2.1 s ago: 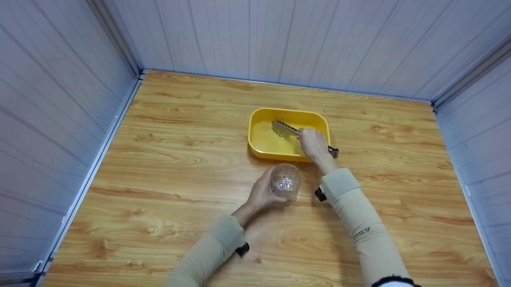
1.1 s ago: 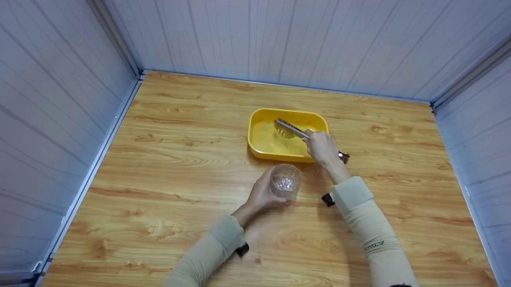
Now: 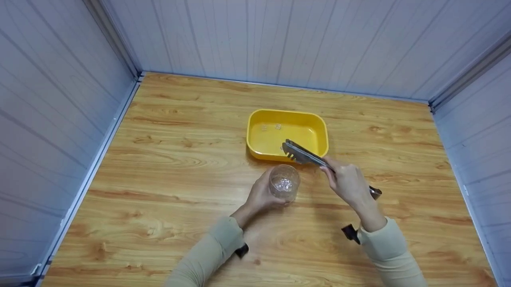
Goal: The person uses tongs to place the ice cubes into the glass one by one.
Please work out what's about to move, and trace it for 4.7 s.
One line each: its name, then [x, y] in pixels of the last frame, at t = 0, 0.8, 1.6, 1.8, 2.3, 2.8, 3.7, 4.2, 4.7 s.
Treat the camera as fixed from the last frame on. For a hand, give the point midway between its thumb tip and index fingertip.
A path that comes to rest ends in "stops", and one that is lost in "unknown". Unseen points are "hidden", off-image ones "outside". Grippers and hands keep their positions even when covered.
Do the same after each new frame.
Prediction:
metal tongs: [326, 166] [328, 184] [327, 186] [327, 187] [328, 182] [323, 168] [315, 151] [311, 144] [309, 140]
clear ice cube: [290, 155] [288, 174] [286, 179] [287, 179] hidden hidden hidden hidden hidden
right hand: [319, 163] [320, 183] [317, 185] [317, 184] [316, 177] [314, 164] [307, 145] [304, 141] [301, 138]

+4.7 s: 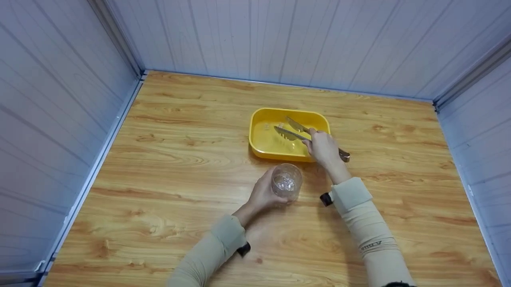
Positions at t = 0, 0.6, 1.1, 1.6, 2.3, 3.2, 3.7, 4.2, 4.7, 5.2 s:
metal tongs: [311, 139] [308, 136] [308, 135] [308, 134] [307, 134] [310, 134] [317, 136] [325, 142] [332, 162] [336, 178]
clear ice cube: [282, 125] [282, 125] [282, 125] [282, 125] [282, 129] [283, 129] [286, 129] [290, 133] [292, 150] [292, 168]
right hand: [304, 136] [301, 134] [300, 133] [299, 133] [298, 133] [302, 134] [309, 132] [318, 138] [324, 158] [327, 175]

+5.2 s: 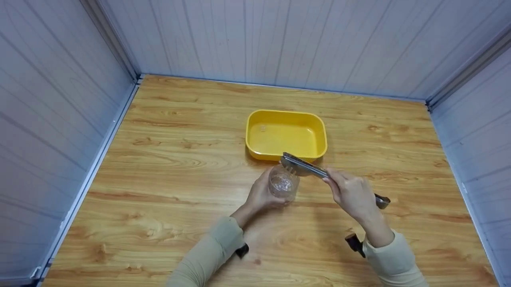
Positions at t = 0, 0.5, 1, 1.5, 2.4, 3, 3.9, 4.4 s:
metal tongs: [331, 177] [330, 184] [330, 185] [329, 183] [321, 164] [312, 149] [300, 139] [295, 135]
right hand: [322, 175] [321, 182] [320, 182] [318, 180] [312, 161] [305, 145] [291, 135] [286, 133]

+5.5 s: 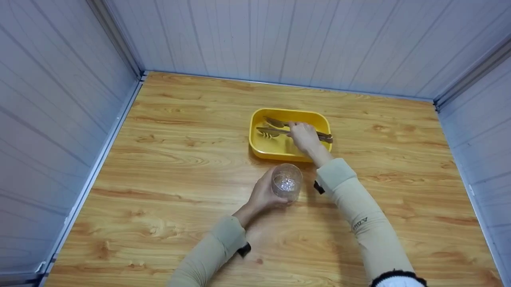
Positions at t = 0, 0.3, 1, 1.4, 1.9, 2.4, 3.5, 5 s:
metal tongs: [294, 132] [293, 132] [295, 132] [295, 132] [301, 133] [308, 134] [320, 154] [335, 184]
clear ice cube: [267, 126] [267, 126] [267, 129] [268, 130] [272, 130] [275, 131] [279, 149] [289, 180]
right hand: [286, 129] [286, 130] [289, 131] [291, 133] [294, 133] [300, 134] [312, 152] [325, 181]

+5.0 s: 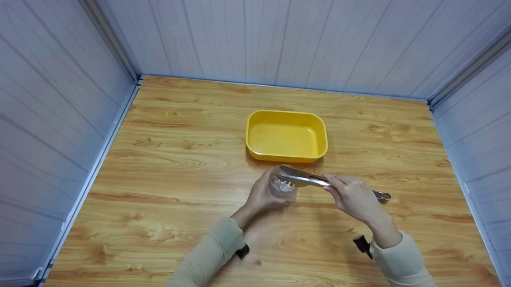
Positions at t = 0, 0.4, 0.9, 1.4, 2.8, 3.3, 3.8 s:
metal tongs: [331, 183] [330, 184] [333, 181] [343, 172] [356, 160] [353, 161] [351, 163]
right hand: [321, 181] [321, 182] [326, 179] [337, 170] [355, 155] [353, 155] [351, 157]

